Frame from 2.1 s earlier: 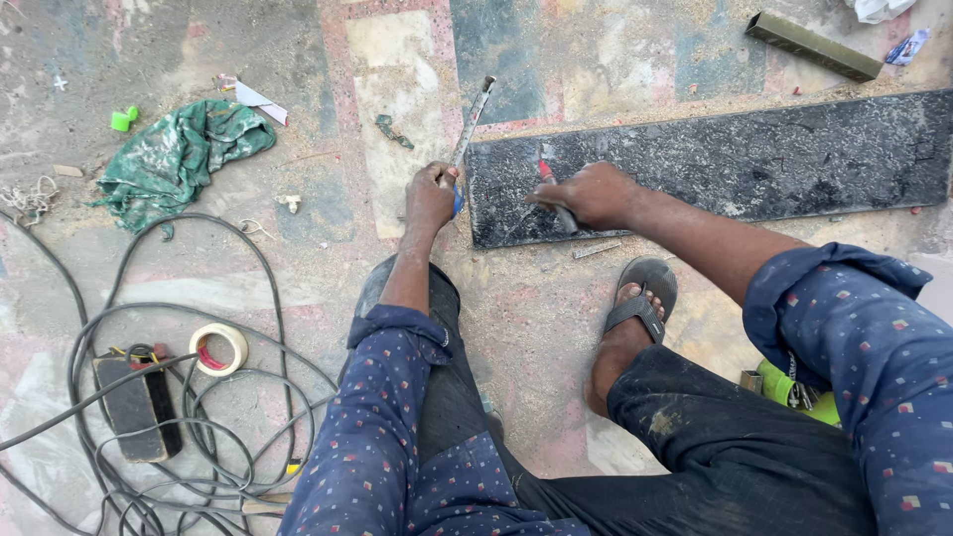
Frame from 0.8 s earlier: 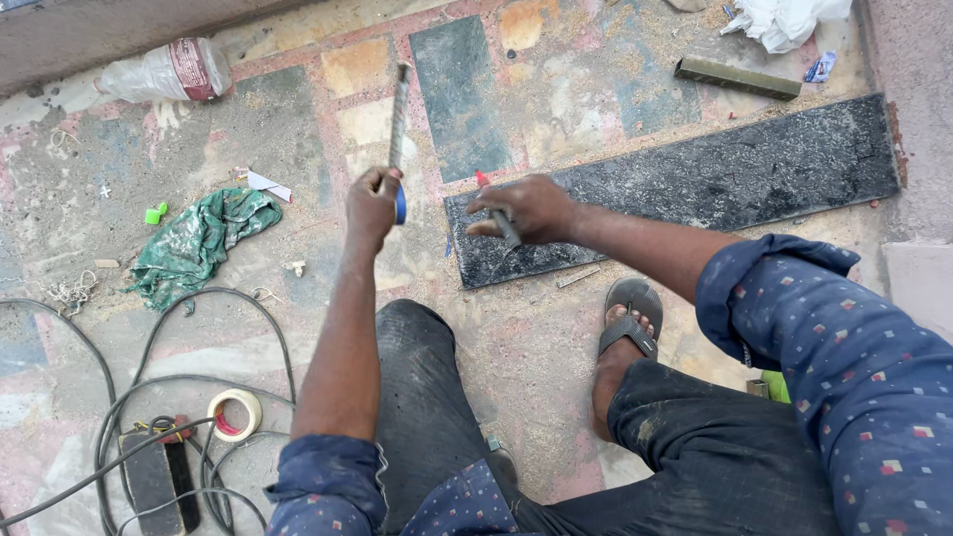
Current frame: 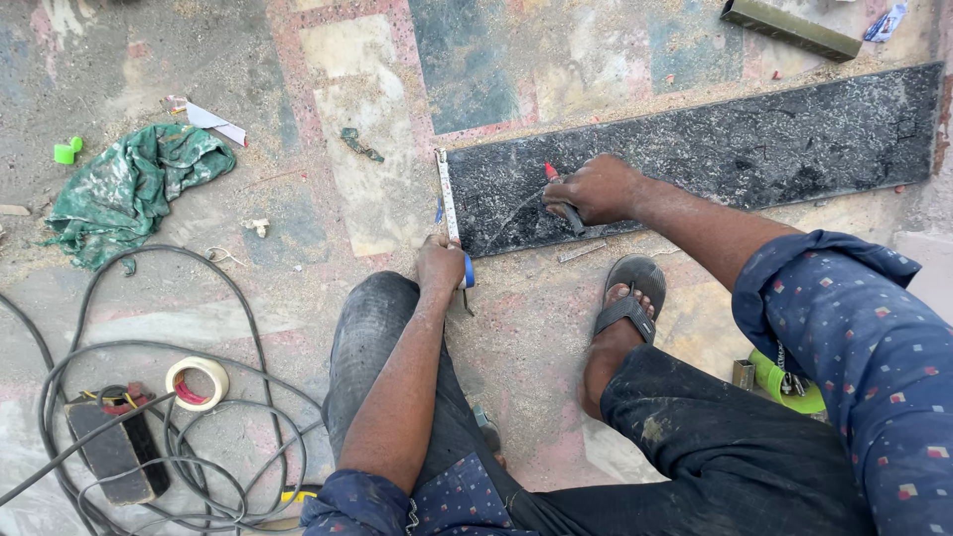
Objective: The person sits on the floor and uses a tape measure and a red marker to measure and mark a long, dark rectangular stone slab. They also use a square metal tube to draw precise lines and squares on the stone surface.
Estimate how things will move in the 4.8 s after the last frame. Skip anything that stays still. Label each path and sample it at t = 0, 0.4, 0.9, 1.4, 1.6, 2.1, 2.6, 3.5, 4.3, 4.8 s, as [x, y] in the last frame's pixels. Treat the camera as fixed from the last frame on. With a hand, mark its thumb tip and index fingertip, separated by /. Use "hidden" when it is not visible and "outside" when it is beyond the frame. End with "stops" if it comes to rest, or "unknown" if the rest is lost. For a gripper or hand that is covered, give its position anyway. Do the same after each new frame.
blue and white tape measure: [465, 270] [515, 257] [563, 209] [559, 189] [559, 189] [429, 230] [400, 207] stops
red-tipped marker with dark barrel: [564, 201] [550, 187] [564, 156] [570, 149] [574, 146] [546, 172] [502, 201] [501, 207] [507, 205] [501, 209]
left hand: [454, 243]/[452, 245] [492, 245]/[500, 243] [536, 204]/[545, 202] [531, 190]/[542, 188] [530, 188]/[541, 185] [387, 194]/[383, 207] [422, 216]/[376, 181] [428, 226]/[379, 187] stops
right hand: [555, 213]/[546, 198] [536, 203]/[531, 189] [547, 171]/[546, 153] [555, 165]/[552, 142] [553, 160]/[553, 141] [518, 169]/[512, 167] [481, 198]/[489, 194] [479, 205]/[484, 202] [486, 200]/[496, 199] [478, 208]/[485, 203]

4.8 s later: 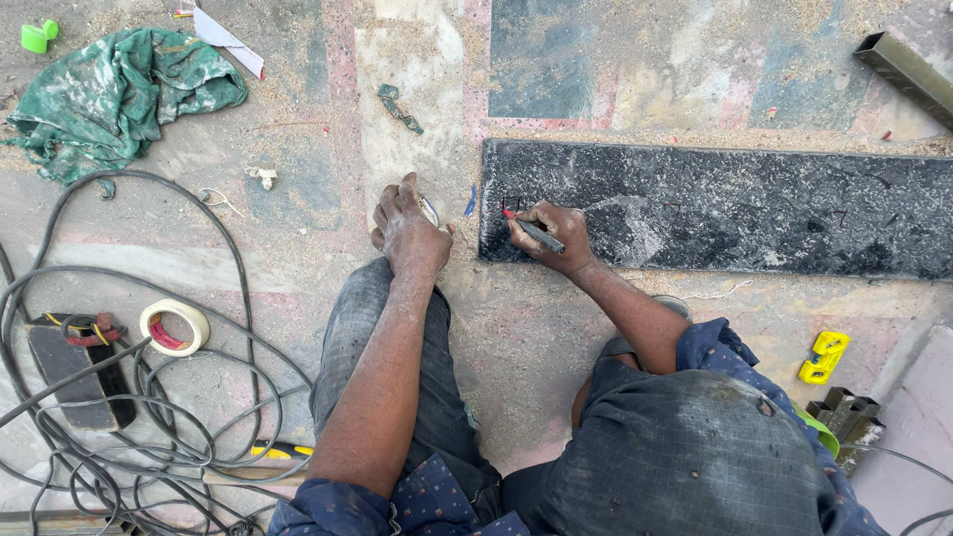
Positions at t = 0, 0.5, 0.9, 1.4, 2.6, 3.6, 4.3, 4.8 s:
blue and white tape measure: [427, 211] [427, 211] [428, 212] [428, 212] [427, 211] [402, 210] stops
red-tipped marker with dark barrel: [536, 232] [536, 232] [541, 234] [550, 229] [548, 231] [566, 318] [565, 296] [611, 281]
left hand: [450, 231]/[406, 175] [451, 231]/[405, 174] [450, 230]/[405, 174] [449, 230]/[405, 174] [449, 230]/[405, 173] [556, 311]/[566, 303] [561, 317]/[565, 296] [618, 308]/[596, 279]
right hand: [511, 226]/[520, 221] [511, 225]/[522, 221] [517, 224]/[527, 222] [527, 217]/[539, 219] [527, 216]/[537, 219] [573, 337]/[559, 287] [625, 325]/[628, 296] [606, 299]/[605, 272]

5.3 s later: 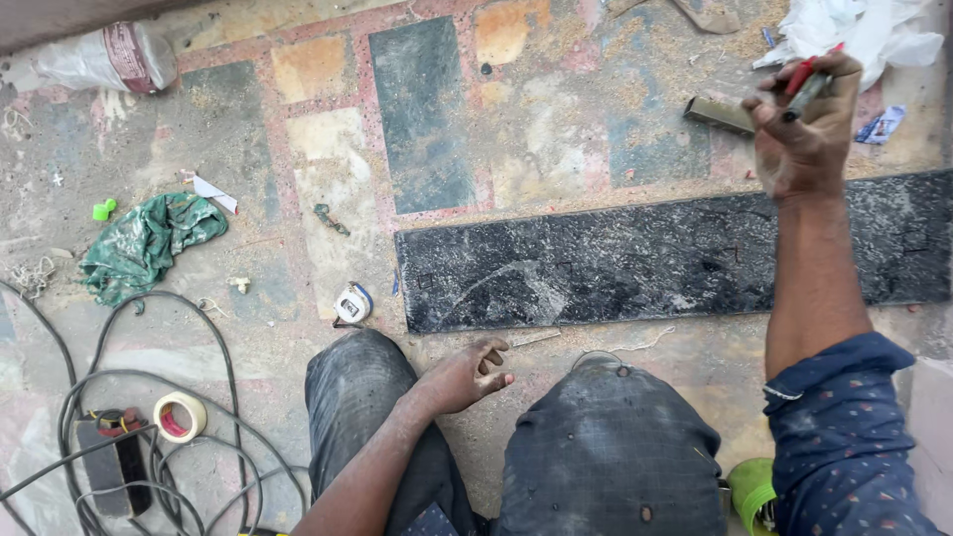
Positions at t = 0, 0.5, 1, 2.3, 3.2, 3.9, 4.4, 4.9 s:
red-tipped marker with dark barrel: [806, 86] [781, 119] [757, 135] [708, 331] [678, 365] [684, 337] [614, 264] [638, 263]
square metal tube: [737, 118] [747, 117] [737, 117] [527, 210] [557, 272] [559, 272] [557, 270] [585, 251]
left hand: [514, 379]/[506, 345] [509, 377]/[499, 358] [509, 360]/[507, 338] [550, 227]/[532, 199] [573, 297]/[567, 268] [571, 295]/[567, 271] [571, 292]/[567, 265] [581, 278]/[574, 247]
right hand: [763, 100]/[816, 64] [767, 121]/[771, 117] [738, 132]/[741, 126] [688, 313]/[688, 302] [670, 369]/[672, 342] [673, 324]/[659, 307] [599, 260]/[597, 257] [620, 254]/[617, 253]

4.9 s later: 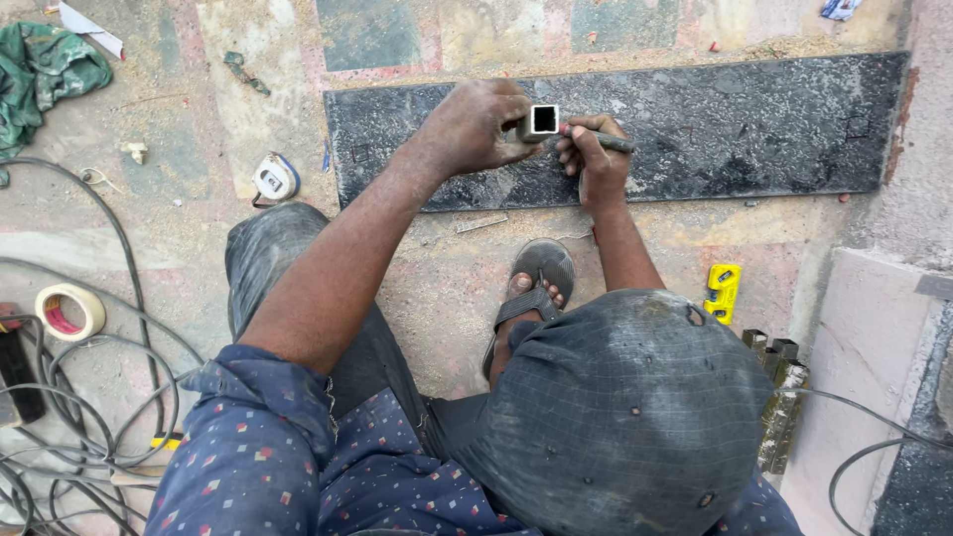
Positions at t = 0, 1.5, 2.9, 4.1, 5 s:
red-tipped marker with dark barrel: [597, 138] [604, 144] [600, 145] [597, 147] [559, 147]
square metal tube: [542, 122] [538, 114] [503, 170] [506, 140] [509, 146]
left hand: [536, 148]/[530, 111] [538, 146]/[524, 113] [501, 191]/[512, 156] [520, 156]/[517, 126] [516, 161]/[519, 129]
right hand: [579, 128]/[576, 127] [600, 137]/[593, 128] [593, 138]/[584, 133] [589, 139]/[581, 134] [545, 142]/[543, 140]

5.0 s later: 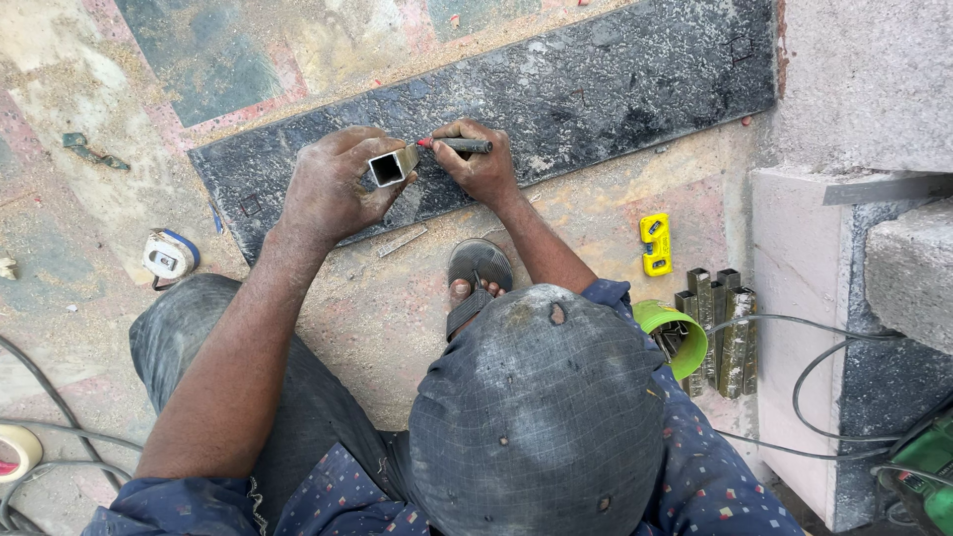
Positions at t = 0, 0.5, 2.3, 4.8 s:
red-tipped marker with dark barrel: [456, 144] [456, 145] [434, 195] hidden
left hand: [406, 178]/[397, 146] [408, 178]/[395, 146] [397, 181]/[395, 149] [418, 194]/[413, 168]
right hand: [438, 143]/[438, 141] [441, 143]/[438, 139] [418, 192]/[419, 178] [396, 147]/[400, 133]

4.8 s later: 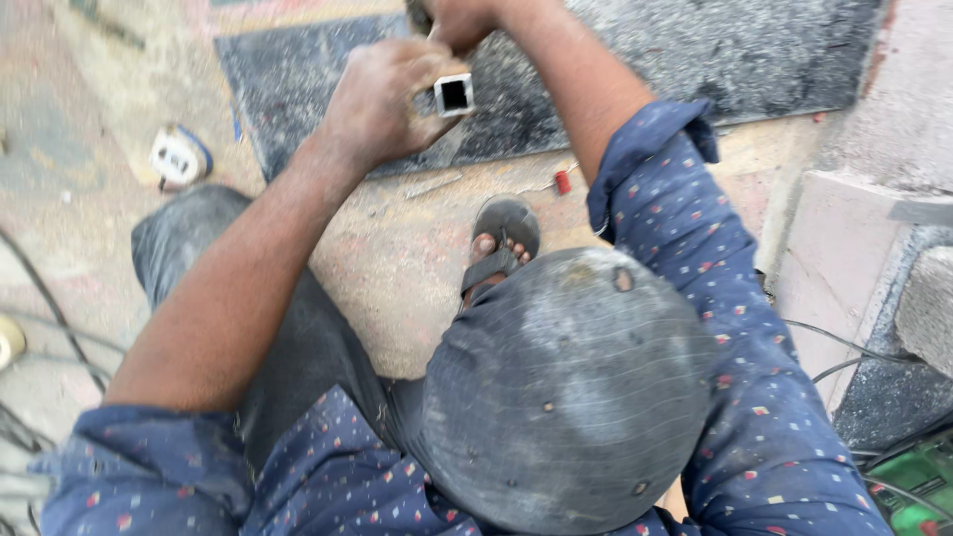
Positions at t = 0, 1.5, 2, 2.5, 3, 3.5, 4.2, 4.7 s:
red-tipped marker with dark barrel: hidden [541, 65] [487, 108] [476, 107] [511, 114] [494, 116] stops
square metal tube: [444, 77] [226, 110] [206, 118] [221, 114] [194, 111] [214, 122] [228, 131] [224, 129]
left hand: [454, 106]/[457, 71] [250, 126]/[219, 88] [235, 126]/[195, 100] [252, 128]/[212, 95] [222, 125]/[170, 85] [236, 138]/[188, 90] [255, 148]/[211, 108] [252, 148]/[208, 107]
right hand: [432, 50]/[440, 34] [522, 70]/[520, 58] [468, 93]/[477, 80] [462, 93]/[468, 79] [491, 94]/[493, 88] [472, 99]/[477, 92] stops

